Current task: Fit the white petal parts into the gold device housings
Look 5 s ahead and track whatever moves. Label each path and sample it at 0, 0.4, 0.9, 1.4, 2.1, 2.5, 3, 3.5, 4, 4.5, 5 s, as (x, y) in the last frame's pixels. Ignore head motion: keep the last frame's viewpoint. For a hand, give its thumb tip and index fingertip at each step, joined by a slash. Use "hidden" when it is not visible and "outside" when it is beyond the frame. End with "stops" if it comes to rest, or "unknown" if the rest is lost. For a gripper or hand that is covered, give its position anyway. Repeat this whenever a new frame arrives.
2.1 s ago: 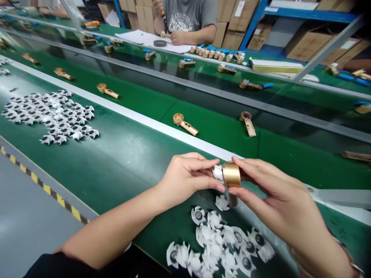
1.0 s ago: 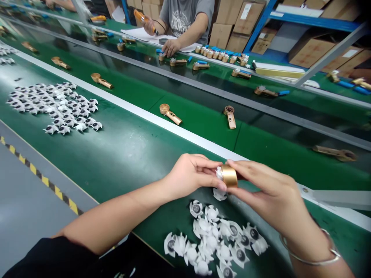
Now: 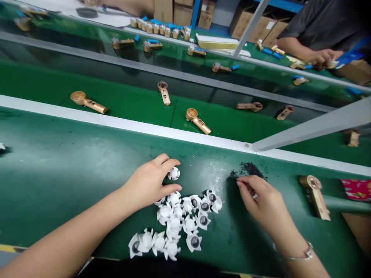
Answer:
gold device housing: (164, 93) (164, 93) (164, 93) (164, 93) (164, 93) (107, 90) (118, 115) (159, 126) (167, 137) (166, 141) (174, 121)
white petal part: (174, 173) (170, 170) (165, 176) (152, 174) (113, 140) (95, 129) (106, 151) (104, 139) (115, 145) (118, 148) (161, 124)
left hand: (179, 182)/(178, 166) (177, 174)/(174, 166) (179, 186)/(179, 166) (174, 186)/(172, 165) (147, 162)/(144, 141) (136, 145)/(135, 130) (148, 172)/(144, 146) (143, 153)/(141, 131) (149, 157)/(147, 134) (150, 156)/(152, 139) (155, 168)/(160, 141)
right hand: (241, 183)/(238, 182) (235, 183)/(232, 182) (198, 169)/(197, 174) (183, 167)/(180, 171) (132, 79)/(140, 78) (122, 86)/(129, 86) (129, 122)/(136, 117) (156, 140)/(163, 119) (167, 155)/(160, 133) (169, 158)/(155, 132) (174, 132)/(173, 112)

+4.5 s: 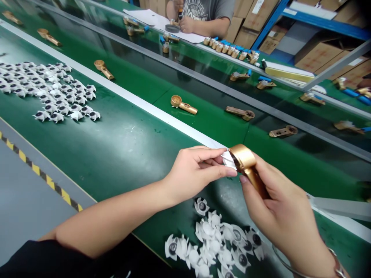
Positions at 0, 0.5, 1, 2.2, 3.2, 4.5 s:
gold device housing: (246, 164) (231, 139) (186, 115) stops
gold device housing: (283, 132) (283, 132) (283, 132) (283, 132) (283, 132) (205, 91)
white petal part: (229, 161) (227, 140) hidden hidden hidden hidden
white petal part: (201, 205) (201, 205) (210, 197) (224, 188) (229, 195) (199, 138)
left hand: (239, 174)/(235, 157) (224, 183)/(226, 157) (206, 198)/(216, 198) (226, 199)/(224, 187) (231, 208)/(230, 195) (216, 158)/(204, 138)
right hand: (243, 180)/(241, 152) (233, 151)/(237, 131) (307, 222)/(302, 218) (294, 238)/(292, 236) (238, 198)/(235, 199) (201, 102)/(209, 85)

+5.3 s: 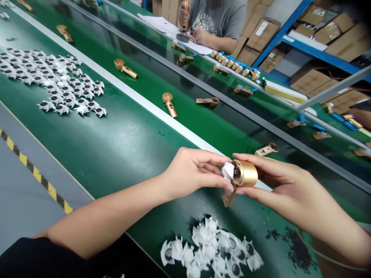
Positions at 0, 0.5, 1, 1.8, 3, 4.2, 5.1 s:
gold device housing: (242, 176) (240, 174) (231, 172) (178, 94) stops
gold device housing: (207, 101) (207, 101) (207, 101) (191, 86) (144, 127) stops
white petal part: (228, 171) (226, 169) (221, 168) hidden hidden hidden hidden
white petal part: hidden hidden hidden hidden hidden (234, 223) (279, 247)
left hand: (234, 191)/(233, 166) (230, 187)/(233, 164) (227, 184)/(230, 164) (195, 83)/(192, 77) (208, 158)/(201, 139) (230, 228)/(235, 222) (293, 277)/(281, 240)
right hand: (239, 188)/(233, 159) (239, 185)/(229, 156) (233, 182)/(226, 156) (232, 121)/(238, 121) unknown

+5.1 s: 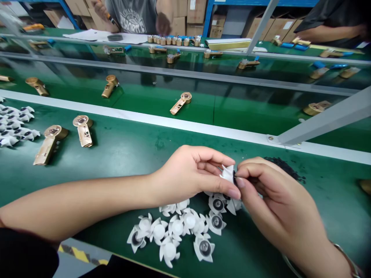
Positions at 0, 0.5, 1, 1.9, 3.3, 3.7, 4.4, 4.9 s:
gold device housing: (181, 103) (181, 103) (191, 107) (228, 126) (214, 108) stops
white petal part: (228, 175) (179, 82) (170, 72) (196, 116) hidden hidden hidden hidden
white petal part: hidden (167, 187) (167, 187) (167, 187) (177, 169) (181, 166) (182, 157) (207, 158)
left hand: (243, 197)/(233, 167) (196, 91)/(192, 80) (182, 75)/(177, 62) (202, 129)/(204, 110) (184, 174)/(177, 170) (188, 174)/(179, 166) (189, 165)/(183, 157) (216, 174)/(216, 157)

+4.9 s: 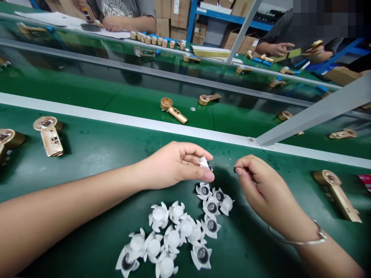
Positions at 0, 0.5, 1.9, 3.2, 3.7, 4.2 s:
gold device housing: (209, 99) (209, 99) (172, 93) (215, 126) (208, 130) (205, 116)
white petal part: (205, 164) (195, 165) (164, 122) (159, 118) (162, 120) (194, 115)
left hand: (213, 179)/(210, 162) (220, 186)/(220, 160) (180, 139)/(179, 128) (203, 141)/(192, 127) (196, 134)/(189, 131) (175, 208)/(182, 165)
right hand: (237, 170)/(235, 175) (221, 167)/(217, 173) (170, 94)/(173, 91) (209, 141)/(200, 129) (204, 147)/(197, 136) (202, 125)/(204, 114)

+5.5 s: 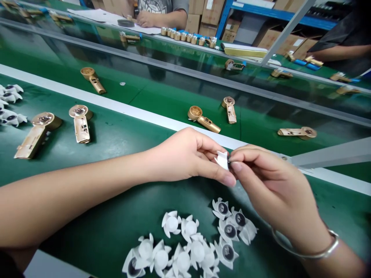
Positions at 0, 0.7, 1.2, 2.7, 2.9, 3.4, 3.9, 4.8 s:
gold device housing: (230, 109) (230, 109) (224, 105) (239, 125) (232, 134) (271, 133) (269, 140) (269, 140)
white petal part: (222, 160) (212, 143) (206, 126) (220, 131) (217, 134) hidden hidden hidden
white petal part: (171, 223) (171, 223) (171, 223) (171, 223) (171, 223) (181, 195) (187, 174) (248, 191)
left hand: (240, 185)/(235, 171) (228, 163)/(222, 151) (215, 135)/(214, 135) (230, 130)/(216, 135) (229, 129)/(216, 139) (166, 232)/(180, 218) (188, 183)/(190, 172) (258, 220)/(248, 185)
right hand: (236, 163)/(232, 168) (229, 132)/(223, 124) (211, 118)/(216, 120) (234, 149)/(230, 128) (229, 151)/(221, 133) (270, 142)/(276, 137) (282, 206)/(277, 203) (258, 191)/(255, 197)

